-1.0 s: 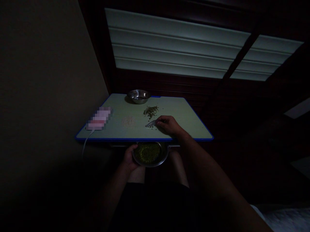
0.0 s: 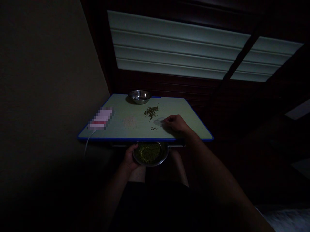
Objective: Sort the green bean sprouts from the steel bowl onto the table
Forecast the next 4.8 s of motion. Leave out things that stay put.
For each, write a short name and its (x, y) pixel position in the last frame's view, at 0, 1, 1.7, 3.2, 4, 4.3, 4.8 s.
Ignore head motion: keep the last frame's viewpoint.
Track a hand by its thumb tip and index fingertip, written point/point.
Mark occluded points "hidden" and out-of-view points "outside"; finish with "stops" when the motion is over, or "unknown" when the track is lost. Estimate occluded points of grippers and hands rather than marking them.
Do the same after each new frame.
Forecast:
steel bowl of green beans: (151, 153) (151, 153) (151, 153) (155, 157) (155, 158) (155, 158) (154, 155)
clear plastic scraper: (159, 122) (150, 130) (149, 133) (163, 111) (163, 116) (163, 117) (160, 117)
left hand: (139, 146)/(143, 142) (139, 146)/(143, 142) (139, 146)/(144, 143) (143, 149)/(147, 146) (143, 150)/(146, 147) (142, 150)/(146, 146) (141, 148)/(144, 145)
right hand: (164, 123)/(164, 123) (155, 131)/(153, 126) (155, 134)/(152, 128) (166, 113)/(165, 112) (167, 115)/(166, 117) (166, 116)/(166, 118) (162, 117)/(163, 118)

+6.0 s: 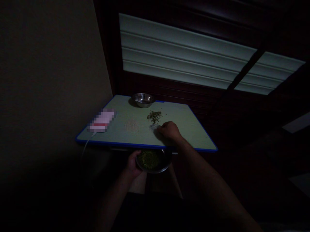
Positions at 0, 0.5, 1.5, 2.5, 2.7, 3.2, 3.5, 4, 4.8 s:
clear plastic scraper: (155, 128) (145, 124) (162, 116) (160, 122) (159, 121) (159, 121) (159, 121) (158, 122) (152, 124)
right hand: (158, 129)/(160, 131) (146, 127)/(149, 128) (164, 120)/(165, 119) (162, 122)/(163, 123) (162, 123)/(162, 123) (161, 122)/(162, 123) (161, 122)/(162, 123) (160, 124)/(161, 123) (157, 126)/(157, 124)

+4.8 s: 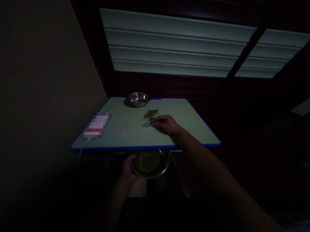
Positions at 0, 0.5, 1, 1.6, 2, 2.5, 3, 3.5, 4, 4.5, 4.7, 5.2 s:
clear plastic scraper: (149, 124) (151, 127) (162, 115) (163, 113) (162, 115) (160, 116) (159, 117) (158, 118) stops
left hand: (137, 155)/(139, 151) (137, 155)/(139, 151) (136, 156)/(139, 149) (141, 157)/(145, 151) stops
right hand: (154, 125)/(154, 123) (157, 126)/(157, 124) (166, 117)/(166, 116) (166, 112)/(169, 112) (165, 115)/(165, 115) (164, 116)/(164, 116) (163, 117)/(163, 116) (162, 118)/(162, 116) (160, 118)/(161, 117) stops

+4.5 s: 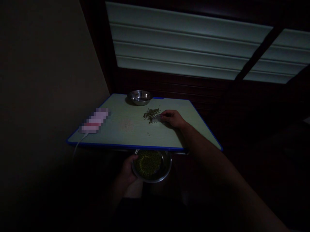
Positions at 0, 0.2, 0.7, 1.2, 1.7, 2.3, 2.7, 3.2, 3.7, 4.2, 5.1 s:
clear plastic scraper: (157, 118) (157, 118) (157, 119) (159, 120) (155, 126) (149, 134) (145, 139) (145, 132) (160, 115) (157, 119) (154, 119)
right hand: (160, 119)/(161, 117) (160, 119)/(160, 117) (161, 119)/(161, 119) (161, 119)/(163, 120) (159, 127)/(162, 125) (152, 136)/(156, 134) (149, 141)/(152, 139) (150, 133)/(154, 131) (163, 117)/(164, 115) (160, 121)/(161, 120) (157, 121)/(159, 120)

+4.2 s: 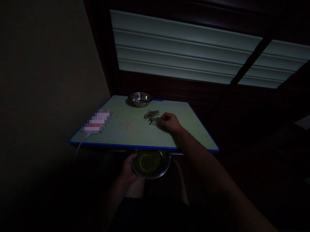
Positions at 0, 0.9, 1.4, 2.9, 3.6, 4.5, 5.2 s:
clear plastic scraper: (157, 120) (154, 120) (156, 121) (147, 124) (154, 117) (156, 117) (157, 118)
right hand: (160, 122)/(161, 121) (158, 122)/(159, 121) (158, 123)/(160, 122) (151, 127)/(151, 127) (155, 119)/(157, 118) (160, 120)/(158, 118) (160, 119)/(159, 120)

